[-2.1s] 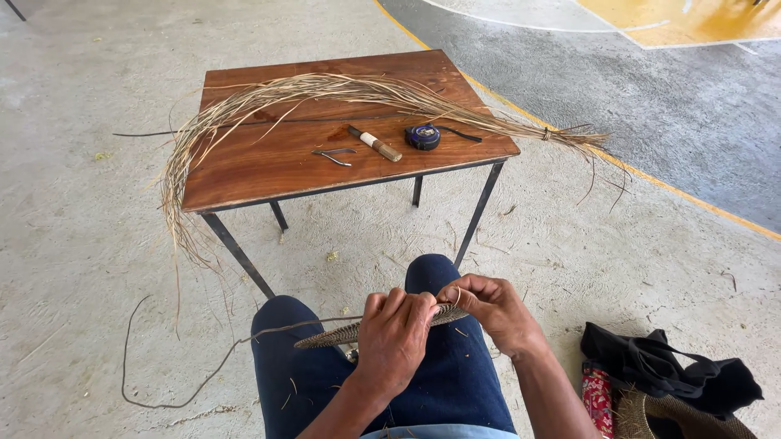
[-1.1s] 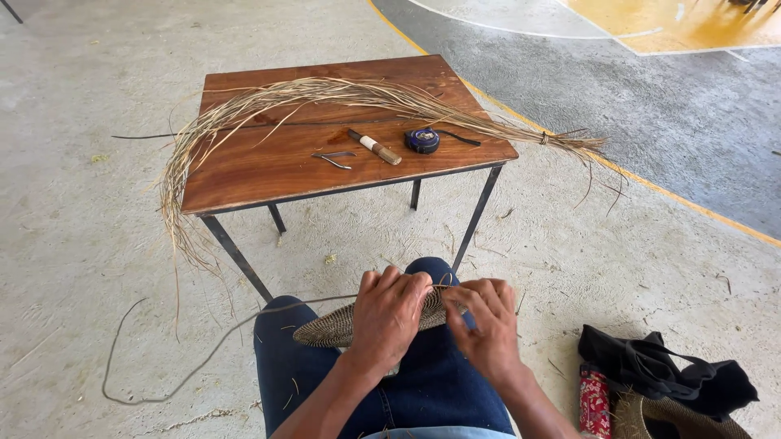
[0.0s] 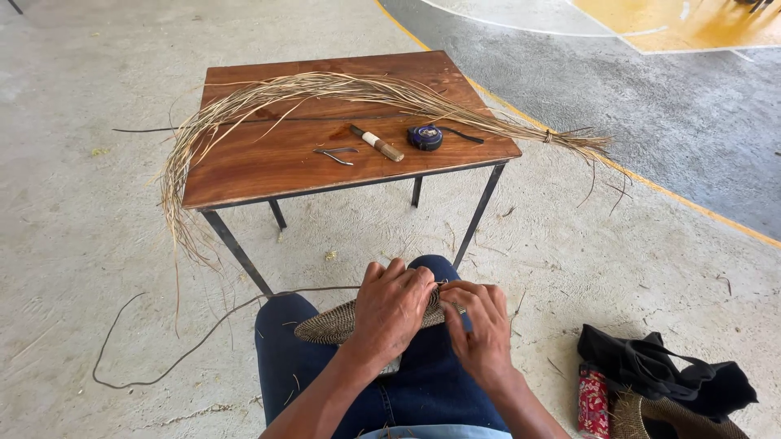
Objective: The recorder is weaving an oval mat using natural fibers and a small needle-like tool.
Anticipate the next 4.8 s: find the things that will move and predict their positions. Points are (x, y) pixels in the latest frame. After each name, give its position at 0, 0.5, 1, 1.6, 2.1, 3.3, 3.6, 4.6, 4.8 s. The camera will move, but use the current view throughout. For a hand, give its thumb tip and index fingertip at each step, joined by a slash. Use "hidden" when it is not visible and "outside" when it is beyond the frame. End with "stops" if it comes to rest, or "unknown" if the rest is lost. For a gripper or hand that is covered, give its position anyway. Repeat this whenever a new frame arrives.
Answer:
left hand: (436, 288)/(425, 283) (442, 298)/(434, 296) (443, 298)/(428, 292) (434, 306)/(434, 292) (436, 317)/(443, 294) (431, 302)/(448, 275) (432, 290)/(448, 264) (440, 299)/(435, 298) (435, 290)/(433, 288)
right hand: (440, 306)/(448, 288) (463, 284)/(469, 283) (448, 282)/(442, 267) (448, 295)/(439, 288) (449, 299)/(435, 306) (458, 306)/(451, 298) (449, 296)/(453, 284) (477, 284)/(479, 287) (562, 217)/(569, 219)

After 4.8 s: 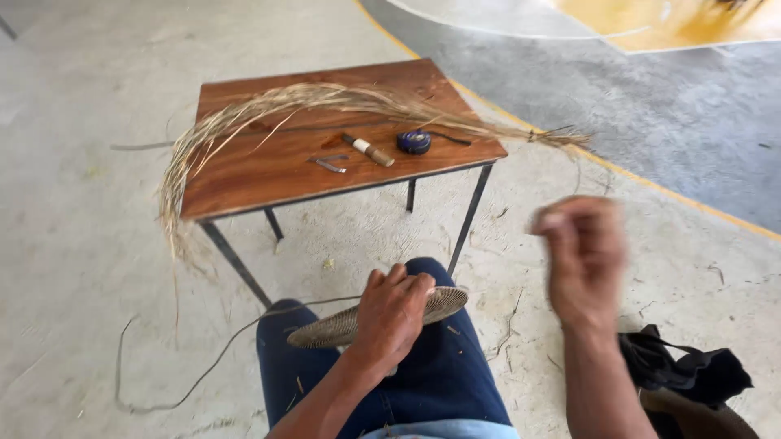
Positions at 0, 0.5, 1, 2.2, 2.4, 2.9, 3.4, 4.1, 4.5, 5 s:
left hand: (430, 290)/(428, 288) (432, 291)/(427, 287) (429, 289)/(424, 285) (431, 301)/(427, 299) (433, 307)/(428, 303) (437, 309)/(428, 303) (436, 313)/(429, 313) (425, 282)/(424, 278) (420, 276)/(424, 270) (421, 280)/(423, 278)
right hand: (549, 215)/(556, 217) (447, 292)/(450, 285) (442, 287)/(442, 271) (447, 295)/(438, 292) (445, 295)/(438, 298) (441, 299)/(435, 301) (440, 302)/(435, 304) (436, 292)/(440, 280) stops

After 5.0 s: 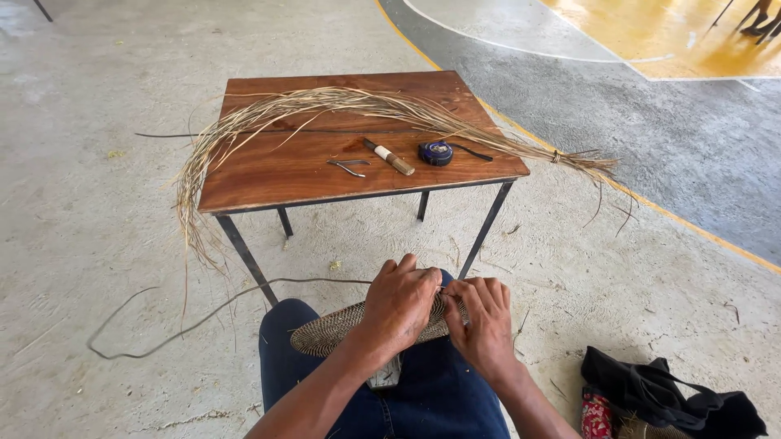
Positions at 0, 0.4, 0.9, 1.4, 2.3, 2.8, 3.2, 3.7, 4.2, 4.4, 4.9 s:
oval woven mat: (376, 327) (383, 328) (382, 326) (380, 326) (382, 335) (375, 325) (373, 298) (347, 299) (325, 299) (316, 299) (360, 291)
blue-handled awl: hidden hidden hidden hidden hidden hidden hidden hidden (392, 70) (404, 64) (467, 79)
left hand: (432, 290)/(434, 288) (435, 297)/(434, 292) (441, 291)/(427, 292) (441, 298)/(440, 272) (439, 313)/(433, 311) (424, 291)/(414, 292) (386, 258)/(385, 261) (393, 264)/(381, 267) unknown
right hand: (446, 298)/(449, 287) (450, 293)/(455, 289) (448, 298)/(440, 291) (440, 304)/(441, 295) (459, 278)/(454, 285) (476, 276)/(466, 287) (402, 120)/(399, 117) (392, 63)/(381, 66) (389, 78)/(389, 75) (406, 75)/(406, 67) (454, 83)/(467, 83)

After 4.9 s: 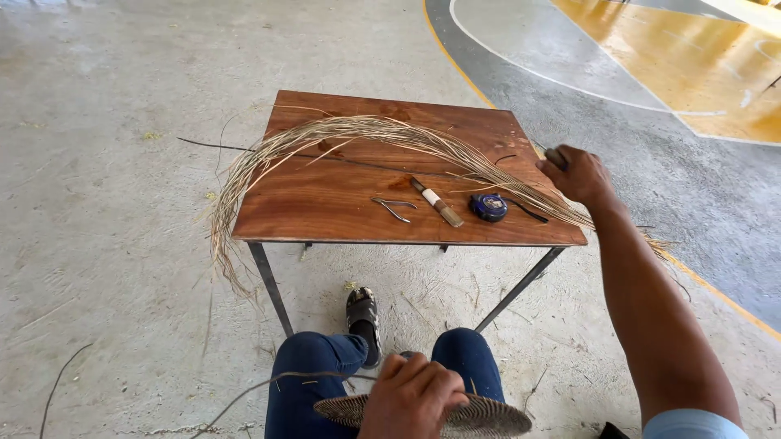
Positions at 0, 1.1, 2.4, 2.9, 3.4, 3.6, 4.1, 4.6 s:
oval woven mat: (422, 415) (427, 410) (427, 420) (422, 417) outside outside (415, 438) outside
blue-handled awl: (556, 159) outside outside outside outside outside (439, 372) (453, 373)
knife with white-banded wooden handle: (436, 201) (436, 201) (436, 201) (436, 201) (436, 201) (432, 199) (458, 195) (572, 181)
left hand: (469, 398)/(451, 393) (479, 393)/(485, 385) (483, 423)/(486, 408) (468, 408)/(474, 392) (391, 389)/(396, 390) (426, 393)/(427, 394) (454, 358)/(452, 360) (458, 386)/(453, 379)
right hand: (542, 160)/(554, 161) (490, 438)/(466, 417) outside outside/(471, 428) (491, 279)/(486, 276) (446, 217)/(450, 213) (467, 210)/(470, 183) (566, 194)/(572, 187)

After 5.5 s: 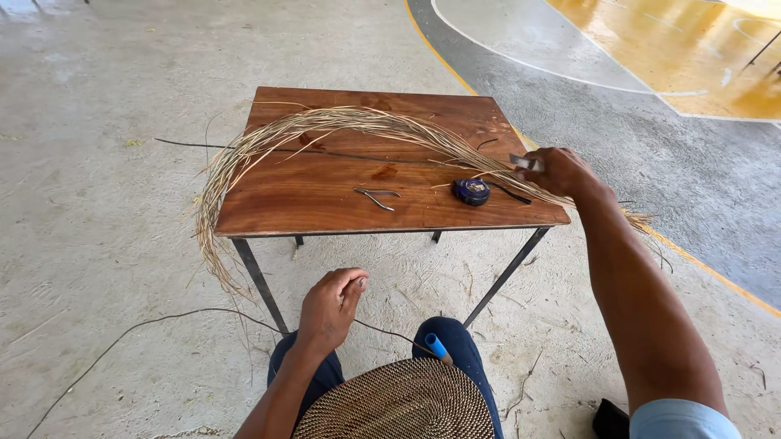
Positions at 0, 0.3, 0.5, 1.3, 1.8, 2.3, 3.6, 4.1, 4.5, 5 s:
knife with white-banded wooden handle: (531, 163) (546, 157) (551, 166) (551, 188) (486, 364) (501, 363) (463, 399) (467, 397) (478, 385) (465, 400)
long pale fiber strand: hidden hidden (515, 174) (459, 165) (445, 314) (431, 376) (450, 399) stops
left hand: (362, 282)/(365, 275) (402, 253)/(405, 250) (457, 214)/(452, 217) (406, 148)/(417, 150) (441, 283)/(447, 282) (443, 354)/(445, 357) (444, 392)/(446, 417) (442, 398)/(446, 424) (440, 400)/(443, 428) (439, 402)/(442, 430)
right hand: (515, 172)/(524, 162) (526, 171)/(526, 167) (528, 176)/(526, 173) (524, 198)/(521, 198) (456, 362)/(446, 365) (465, 357)/(460, 347) (470, 398)/(459, 376) (476, 394)/(469, 365) (488, 392)/(480, 361) (478, 390)/(474, 364)

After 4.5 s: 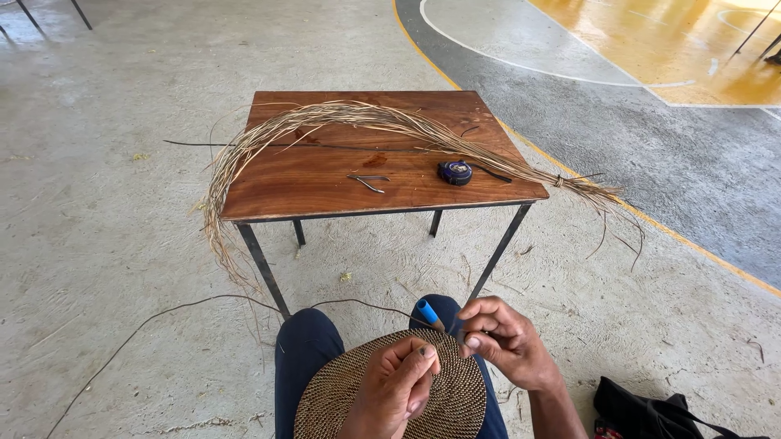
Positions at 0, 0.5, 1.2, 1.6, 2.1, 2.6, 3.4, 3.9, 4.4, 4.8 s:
knife with white-banded wooden handle: (459, 329) (448, 343) (465, 336) (456, 347) (456, 352) (456, 356) (471, 350) (481, 346) (483, 355) (459, 340)
long pale fiber strand: (438, 352) (439, 351) (432, 335) (426, 343) (430, 332) (423, 334) (429, 327) (439, 333) (431, 324) (417, 327)
left hand: (427, 347)/(431, 371) (426, 349)/(430, 373) (423, 341)/(424, 346) (432, 321)/(428, 329) (430, 329)/(425, 340) (421, 327)/(419, 339) (380, 283)/(385, 285) (421, 327)/(417, 308) (428, 332)/(434, 345) (417, 337)/(412, 327)
right hand: (470, 340)/(462, 315) (462, 340)/(457, 318) (439, 341)/(431, 342) (431, 352)/(427, 356) (438, 350)/(436, 355) (426, 350)/(429, 342) (441, 342)/(431, 343) (453, 343)/(449, 350) (475, 326)/(466, 337) (455, 326)/(439, 307)

